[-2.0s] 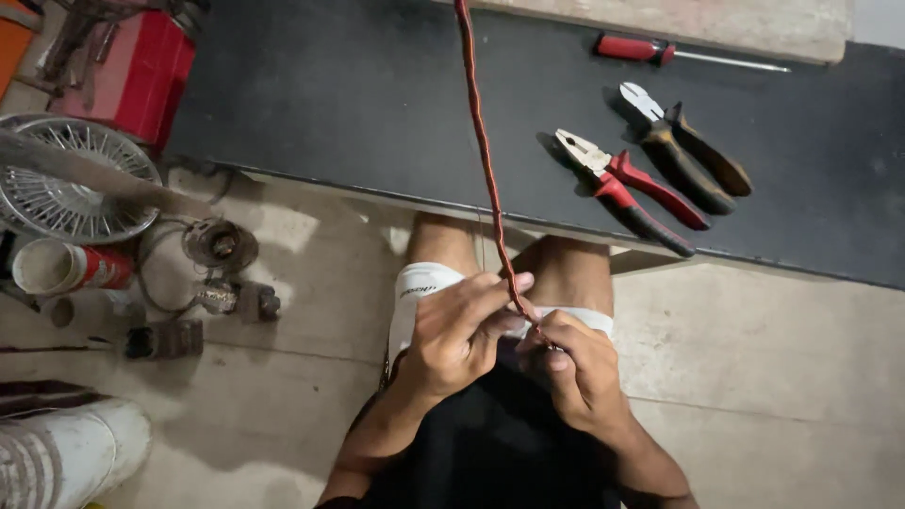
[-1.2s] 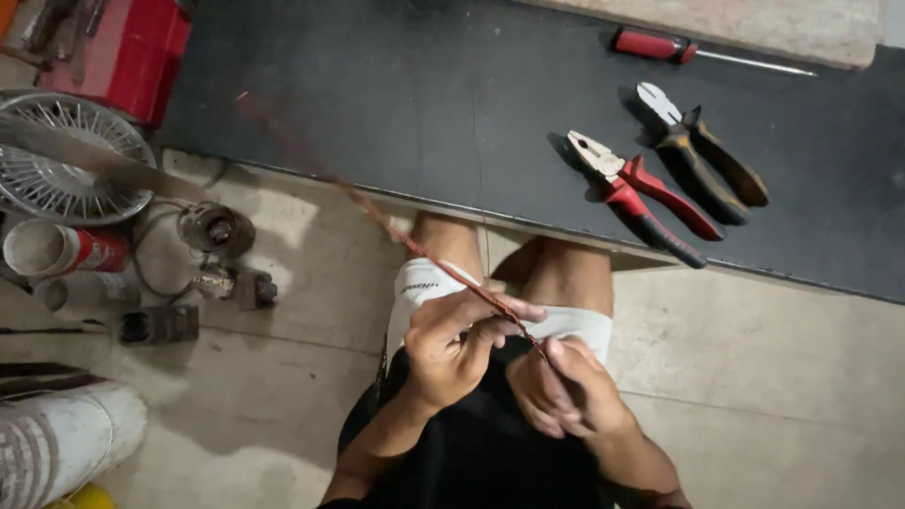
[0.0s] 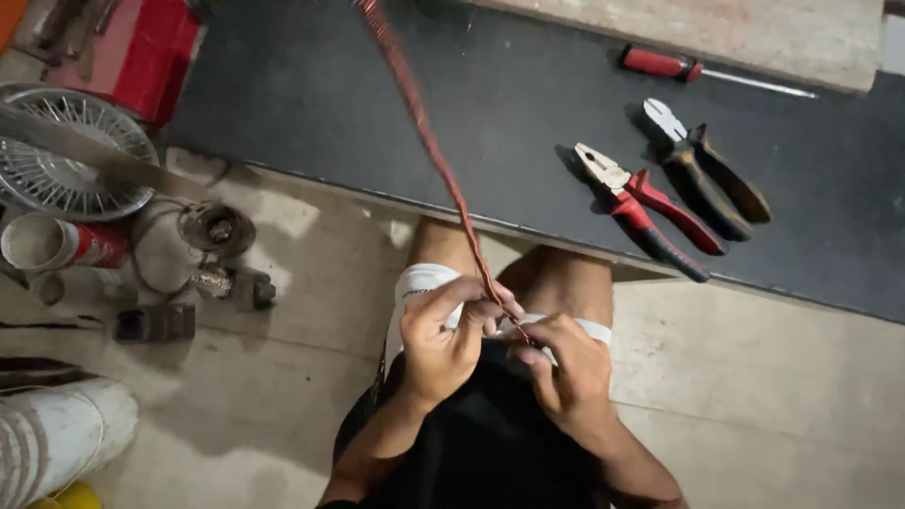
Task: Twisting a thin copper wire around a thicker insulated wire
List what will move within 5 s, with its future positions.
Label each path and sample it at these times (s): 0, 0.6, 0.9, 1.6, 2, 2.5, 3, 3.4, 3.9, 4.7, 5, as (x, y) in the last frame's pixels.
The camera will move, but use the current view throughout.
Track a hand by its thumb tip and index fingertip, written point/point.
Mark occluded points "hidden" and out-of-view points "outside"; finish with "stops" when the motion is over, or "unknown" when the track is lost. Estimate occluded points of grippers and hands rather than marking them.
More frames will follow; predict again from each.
thick reddish twisted wire: (447, 177) (383, 228) (374, 232) (441, 175) (439, 168) (375, 232) (441, 171) (437, 154) (367, 232) (426, 162) (424, 156)
left hand: (491, 290)/(507, 302) (487, 290)/(504, 291) (489, 287)/(506, 284) (499, 291)/(519, 306) (497, 282)/(515, 292) (483, 282)/(507, 294) (490, 280)/(502, 297) (494, 276)/(505, 279) (486, 282)/(504, 299) (485, 265)/(500, 286) (483, 267)/(500, 285)
right hand: (525, 344)/(514, 333) (533, 325)/(533, 377) (556, 333)/(527, 335) (539, 320)/(562, 378) (533, 331)/(516, 322) (531, 317)/(536, 378) (520, 307)/(548, 360) (523, 326)/(505, 326) (525, 317)/(555, 370) (531, 294)/(514, 351) (522, 315)/(501, 331)

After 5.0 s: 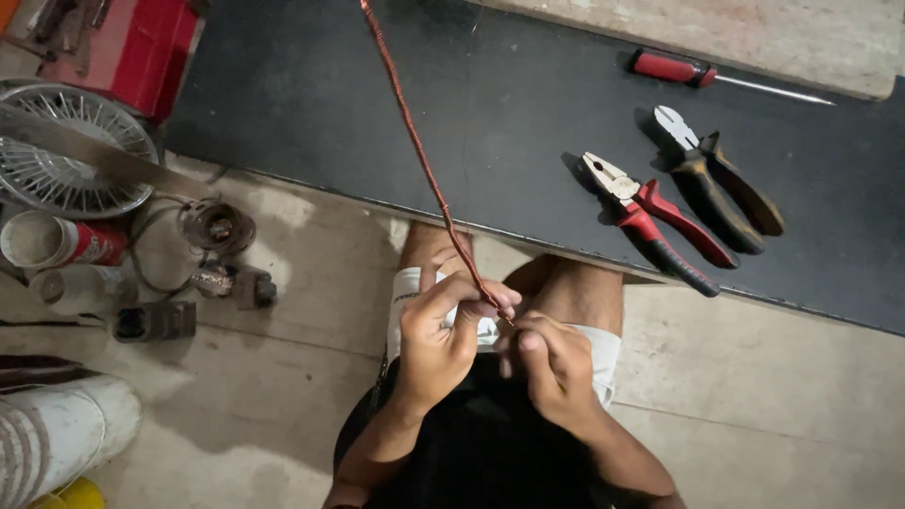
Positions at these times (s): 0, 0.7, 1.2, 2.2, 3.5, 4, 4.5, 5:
thick reddish twisted wire: (427, 170) (369, 214) (458, 161) (428, 189) (446, 186) (356, 300) (381, 325) (377, 323)
thin copper wire: hidden hidden hidden (496, 181) (492, 193) (477, 172) (476, 170) (471, 176)
left hand: (488, 287)/(505, 305) (488, 285)/(506, 300) (486, 279)/(501, 295) (497, 326)/(513, 321) (478, 312)/(480, 294) (459, 336)/(467, 328) (455, 327)/(456, 328) (452, 318)/(458, 324)
right hand: (527, 336)/(506, 350) (533, 332)/(503, 339) (517, 336)/(512, 329) (516, 346)/(504, 350) (523, 358)/(507, 362) (526, 341)/(514, 329) (515, 326)/(544, 375) (518, 349)/(526, 323)

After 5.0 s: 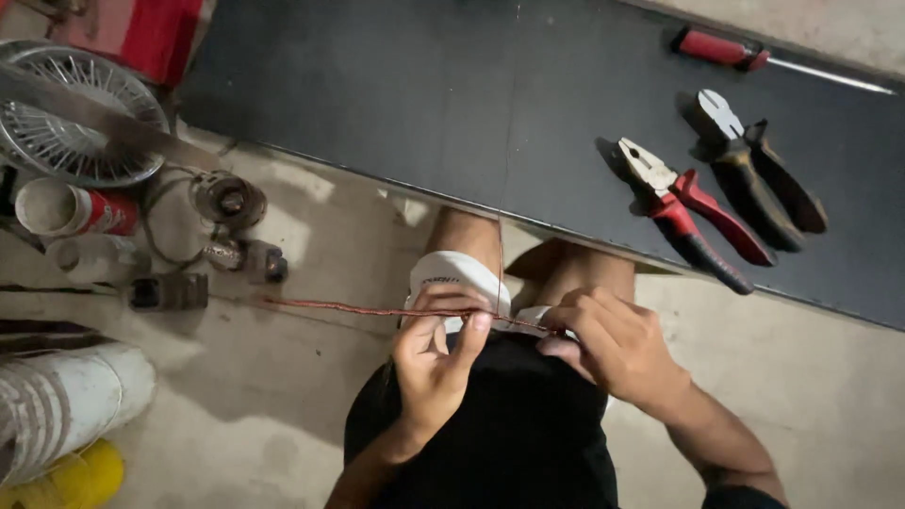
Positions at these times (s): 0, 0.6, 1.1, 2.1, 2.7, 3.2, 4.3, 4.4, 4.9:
thick reddish twisted wire: (402, 312) (383, 266) (403, 251) (414, 293) (411, 280) (398, 279) (406, 246) stops
thin copper wire: (505, 163) (518, 156) (515, 154) (515, 150) (512, 151) (514, 139) (517, 131) (518, 129) (512, 125)
left hand: (480, 311)/(485, 317) (490, 303)/(497, 307) (486, 296)/(494, 298) (484, 287)/(496, 292) (491, 280)/(490, 289) (495, 275)/(491, 286) (492, 265)/(490, 276) (492, 265)/(490, 275) (491, 262)/(496, 266)
right hand: (546, 344)/(553, 317) (549, 311)/(586, 370) (553, 340)/(557, 334) (565, 314)/(559, 337) (544, 317)/(559, 311) (547, 288)/(541, 297) (548, 284)/(556, 318) (547, 278)/(555, 333) (540, 270)/(565, 326)

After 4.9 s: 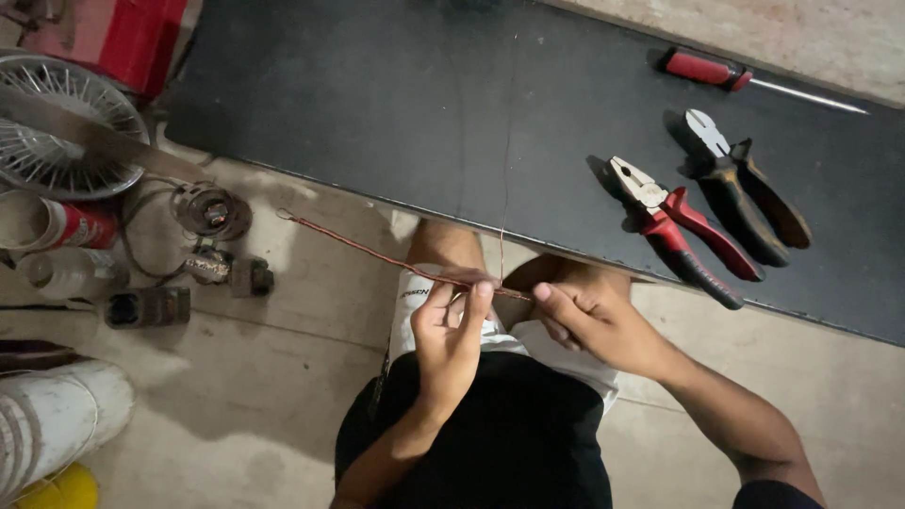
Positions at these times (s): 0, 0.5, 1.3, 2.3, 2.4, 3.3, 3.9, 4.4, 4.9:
thick reddish twisted wire: (404, 266) (408, 297) (400, 250) (410, 276) (405, 277) (415, 252) (414, 243) (403, 259) (402, 245)
thin copper wire: (508, 144) (512, 142) (511, 137) (517, 133) (519, 131) (517, 125) (514, 122) (517, 117) (511, 113)
left hand: (487, 280)/(492, 284) (485, 277)/(486, 292) (485, 270)/(483, 282) (491, 262)/(493, 274) (492, 261)/(495, 276) (485, 252)/(492, 265) (491, 258)/(496, 263) (493, 251)/(494, 261) (486, 244)/(487, 257)
right hand: (536, 288)/(561, 345) (541, 287)/(568, 323) (540, 297)/(548, 309) (548, 281)/(564, 321) (547, 266)/(578, 337) (541, 257)/(575, 314) (535, 282)/(538, 269) (541, 246)/(575, 308) (538, 273)/(540, 267)

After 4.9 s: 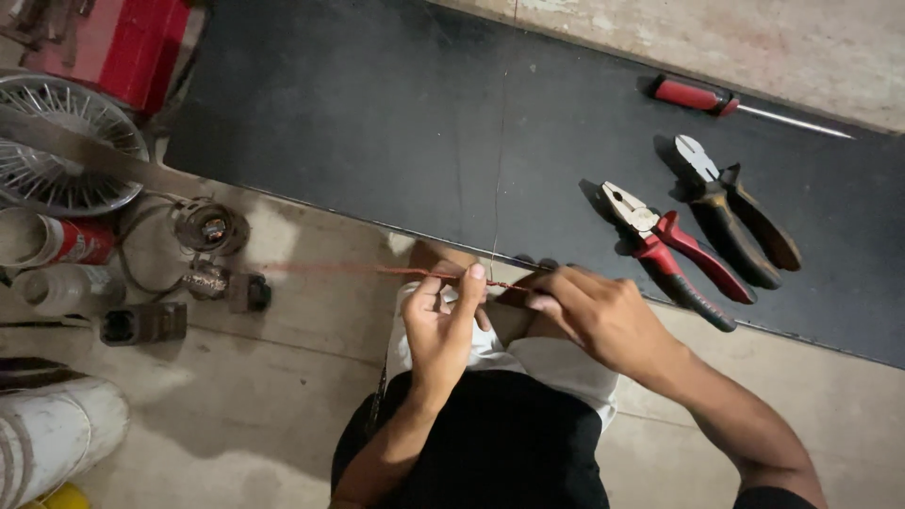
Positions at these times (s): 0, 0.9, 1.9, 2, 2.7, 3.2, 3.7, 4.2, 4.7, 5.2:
thick reddish twisted wire: (396, 271) (396, 266) (386, 297) (383, 294) (398, 250) (391, 256) (386, 261) (389, 272) (387, 228) (380, 225)
thin copper wire: (502, 141) (500, 141) (499, 134) (500, 135) (500, 132) (497, 131) (501, 126) stops
left hand: (479, 270)/(481, 281) (475, 267)/(479, 276) (477, 260)/(480, 276) (477, 260)/(480, 276) (469, 254)/(481, 259) (475, 259)/(479, 262) (479, 247)/(483, 256) (478, 245)/(481, 262) stops
right hand: (531, 299)/(533, 292) (534, 288)/(534, 273) (527, 284)/(543, 268) (533, 280)/(537, 267) (521, 252)/(556, 303) (525, 274)/(536, 264) (527, 252)/(560, 308) (534, 270)/(534, 259) (526, 253)/(545, 280) (526, 273)/(529, 246)

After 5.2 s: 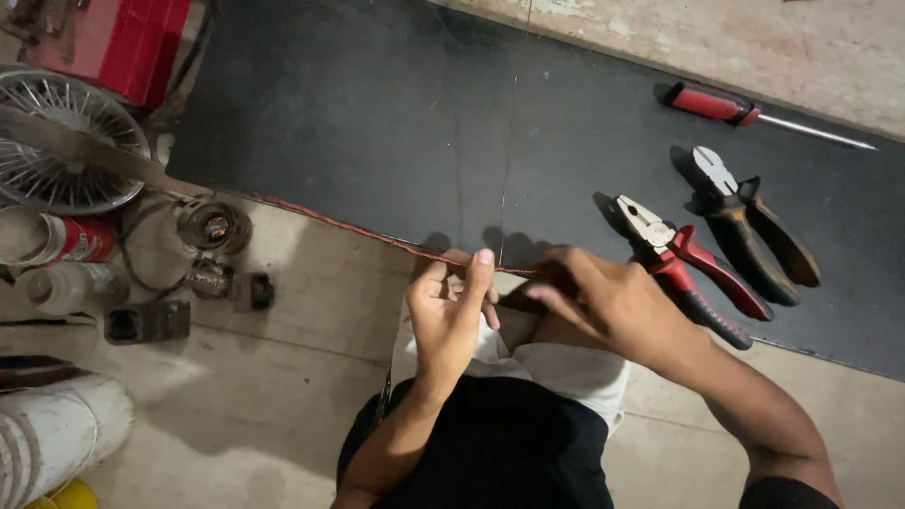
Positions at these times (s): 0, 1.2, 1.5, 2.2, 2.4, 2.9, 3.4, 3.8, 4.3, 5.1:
thick reddish twisted wire: (387, 240) (399, 280) (397, 258) (385, 236) (405, 234) (407, 254) (398, 265) (400, 213) (396, 222) (401, 251)
thin copper wire: (509, 136) (516, 129) (520, 126) (509, 123) (512, 130) (521, 127) (513, 126) (518, 116) (517, 111) (521, 109)
left hand: (486, 256)/(490, 273) (494, 253)/(502, 266) (492, 248)/(504, 267) (486, 243)/(493, 262) (488, 244)/(495, 260) (490, 236)/(499, 252) (488, 235)/(497, 251) (491, 229)/(500, 247) (491, 227)/(497, 247) (495, 222)/(501, 244)
right hand: (538, 291)/(541, 263) (553, 260)/(551, 265) (545, 278)/(548, 279) (543, 277)/(549, 256) (546, 274)/(546, 258) (545, 243)/(567, 297) (542, 260)/(542, 245) (542, 245)/(571, 283) (548, 256)/(553, 236) (549, 221)/(567, 260)

